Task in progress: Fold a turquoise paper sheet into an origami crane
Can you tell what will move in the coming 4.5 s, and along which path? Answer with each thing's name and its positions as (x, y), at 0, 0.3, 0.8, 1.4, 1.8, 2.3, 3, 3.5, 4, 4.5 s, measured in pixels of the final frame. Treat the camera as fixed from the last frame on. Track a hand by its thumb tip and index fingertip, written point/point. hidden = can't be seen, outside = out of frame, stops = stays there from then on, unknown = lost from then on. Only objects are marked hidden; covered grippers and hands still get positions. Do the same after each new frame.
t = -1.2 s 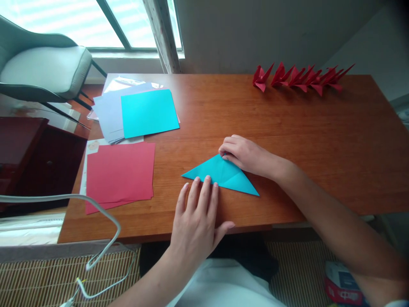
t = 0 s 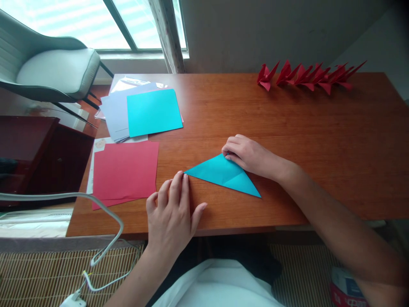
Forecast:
turquoise origami paper: (222, 174) (223, 174) (223, 171) (223, 168) (224, 170) (222, 167) (220, 178) (222, 179) (227, 182) (228, 169)
left hand: (202, 201)/(186, 176) (200, 205)/(186, 178) (221, 216)/(216, 187) (218, 212)/(210, 181) (210, 205)/(203, 178) (240, 211)/(233, 179) (240, 227)/(235, 197) (239, 226)/(234, 195) (223, 171)/(222, 175) (216, 171)/(222, 171)
right hand: (226, 155)/(225, 159) (226, 156)/(224, 159) (239, 175)/(229, 170) (225, 207)/(218, 184) (234, 197)/(225, 179) (234, 170)/(228, 158) (228, 172)/(232, 156) (233, 166)/(231, 170) (232, 171)/(234, 178) (238, 168)/(231, 170)

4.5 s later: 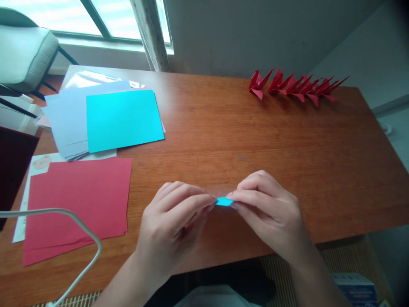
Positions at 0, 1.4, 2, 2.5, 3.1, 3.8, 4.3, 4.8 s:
turquoise origami paper: (223, 202) (215, 197) (213, 218) (212, 220) (207, 210) (211, 207) (212, 205) (214, 205)
left hand: (207, 203)/(215, 205) (199, 206)/(189, 186) (231, 247)/(217, 192) (195, 207)/(205, 189) (177, 198)/(185, 190) (179, 203)/(174, 185) (197, 209)/(204, 193) (204, 210)/(209, 191)
right hand: (235, 199)/(227, 203) (238, 193)/(237, 199) (224, 234)/(227, 239) (241, 212)/(240, 208) (247, 194)/(243, 189) (240, 192)/(241, 181) (238, 190)/(235, 179) (240, 193)/(238, 180)

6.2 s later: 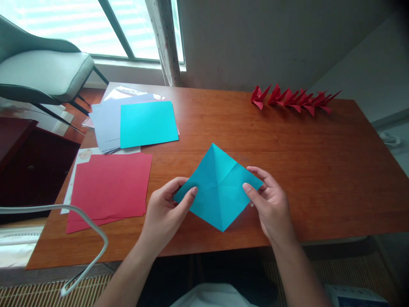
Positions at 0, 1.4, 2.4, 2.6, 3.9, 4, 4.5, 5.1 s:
turquoise origami paper: (218, 186) (210, 208) (215, 201) (216, 201) (221, 212) (220, 212) (219, 213) (216, 211)
left hand: (199, 190)/(197, 189) (186, 210)/(198, 195) (203, 211)/(211, 190) (202, 212)/(211, 195) (209, 217)/(220, 198) (209, 216)/(220, 198) (211, 213)/(214, 195) (207, 202)/(206, 178)
right hand: (244, 184)/(247, 170) (249, 209)/(229, 201) (250, 202)/(251, 182) (256, 203)/(257, 181) (234, 182)/(234, 176) (234, 183)/(235, 176) (237, 191)/(237, 187) (237, 205)/(224, 190)

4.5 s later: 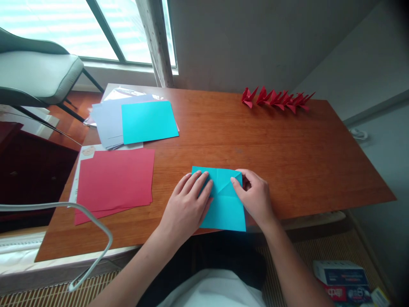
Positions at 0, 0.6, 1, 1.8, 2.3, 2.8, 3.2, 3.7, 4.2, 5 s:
left hand: (212, 198)/(214, 183) (208, 189)/(206, 168) (208, 190)/(205, 170) (209, 190)/(206, 170) (210, 190)/(205, 169) (214, 204)/(213, 182) stops
right hand: (234, 178)/(233, 175) (234, 190)/(223, 175) (232, 197)/(218, 187) (226, 201)/(212, 197) (225, 200)/(213, 197) (225, 201)/(214, 195) (225, 202)/(215, 195) (225, 201)/(215, 195) (219, 175)/(222, 177) (212, 170)/(217, 172)

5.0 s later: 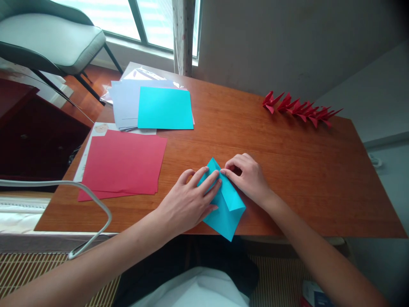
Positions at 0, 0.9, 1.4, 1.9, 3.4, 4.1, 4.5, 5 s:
turquoise origami paper: (221, 200) (222, 200) (222, 199) (221, 199) (219, 189) (215, 189) (216, 192) (216, 195)
left hand: (218, 205)/(221, 183) (217, 205)/(222, 184) (218, 205)/(222, 183) (218, 203)/(221, 183) (207, 187)/(205, 164) (203, 172)/(194, 154) (208, 170)/(199, 162) (207, 178)/(201, 166)
right hand: (222, 170)/(227, 173) (212, 150)/(221, 156) (226, 177)/(235, 178) (214, 159)/(221, 160) (242, 180)/(234, 170) (222, 186)/(217, 172) (225, 191)/(217, 174) (225, 193)/(218, 177)

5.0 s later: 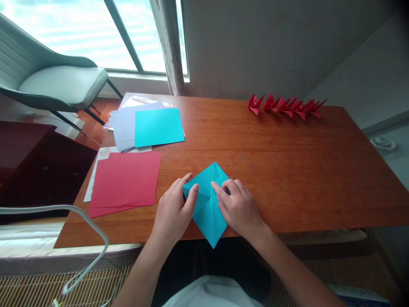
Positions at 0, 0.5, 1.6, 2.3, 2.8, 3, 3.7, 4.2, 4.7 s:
turquoise origami paper: (210, 200) (211, 202) (211, 205) (212, 208) (213, 208) (215, 209) stops
left hand: (198, 184)/(194, 174) (196, 200)/(204, 177) (200, 196)/(200, 182) (200, 208)/(209, 183) (206, 214)/(213, 188) (209, 217)/(213, 190) (215, 227)/(216, 198) (214, 227)/(217, 200) (213, 230)/(216, 200)
right hand: (220, 197)/(211, 182) (219, 195)/(212, 182) (217, 198)/(207, 187) (214, 190)/(210, 177) (216, 183)/(212, 169) (218, 186)/(214, 174) (219, 188)/(215, 176) (219, 189)/(212, 174) (218, 189)/(210, 176)

